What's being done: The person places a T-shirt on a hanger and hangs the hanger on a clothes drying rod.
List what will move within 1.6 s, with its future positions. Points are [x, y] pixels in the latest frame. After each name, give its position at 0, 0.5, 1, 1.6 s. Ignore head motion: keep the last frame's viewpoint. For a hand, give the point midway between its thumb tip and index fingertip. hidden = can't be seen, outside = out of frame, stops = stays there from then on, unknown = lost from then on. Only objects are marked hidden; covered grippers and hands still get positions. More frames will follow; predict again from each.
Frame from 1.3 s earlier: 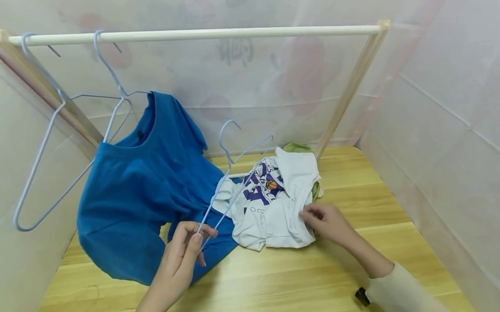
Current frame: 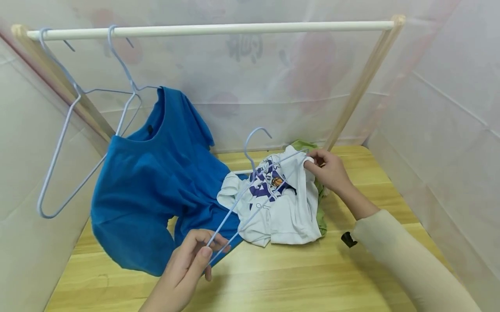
light blue wire hanger: [254, 189] [255, 192] [261, 197] hidden
left hand: [214, 247] [208, 255] [217, 258] unknown

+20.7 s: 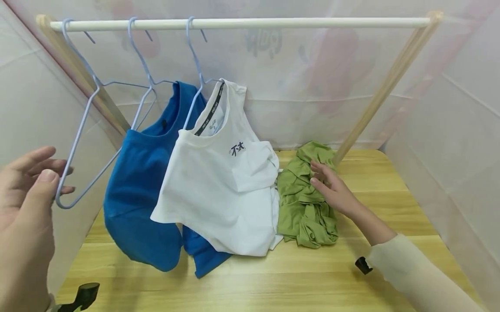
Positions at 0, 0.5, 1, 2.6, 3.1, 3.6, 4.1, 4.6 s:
light blue wire hanger: [98, 117] [110, 116] [112, 116] [50, 133] [133, 151] [200, 166] [256, 178] [260, 183]
left hand: [49, 162] [78, 151] [103, 153] [52, 233] unknown
right hand: [317, 171] [325, 182] [330, 184] [329, 193] [326, 200] [329, 205] [324, 204] [328, 194]

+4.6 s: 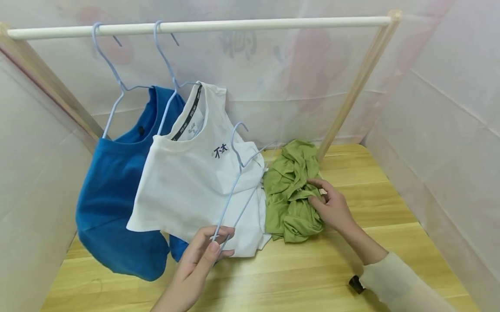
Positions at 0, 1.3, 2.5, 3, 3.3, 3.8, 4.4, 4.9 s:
light blue wire hanger: [241, 184] [240, 186] [242, 187] [244, 194] [248, 197] [247, 203] [258, 201] [264, 195]
left hand: [223, 240] [223, 242] [223, 245] [219, 252] [217, 255] [209, 262] [224, 259] [240, 249]
right hand: [313, 190] [298, 227] [312, 193] [288, 195] [294, 191] [299, 173] [296, 169] [293, 164]

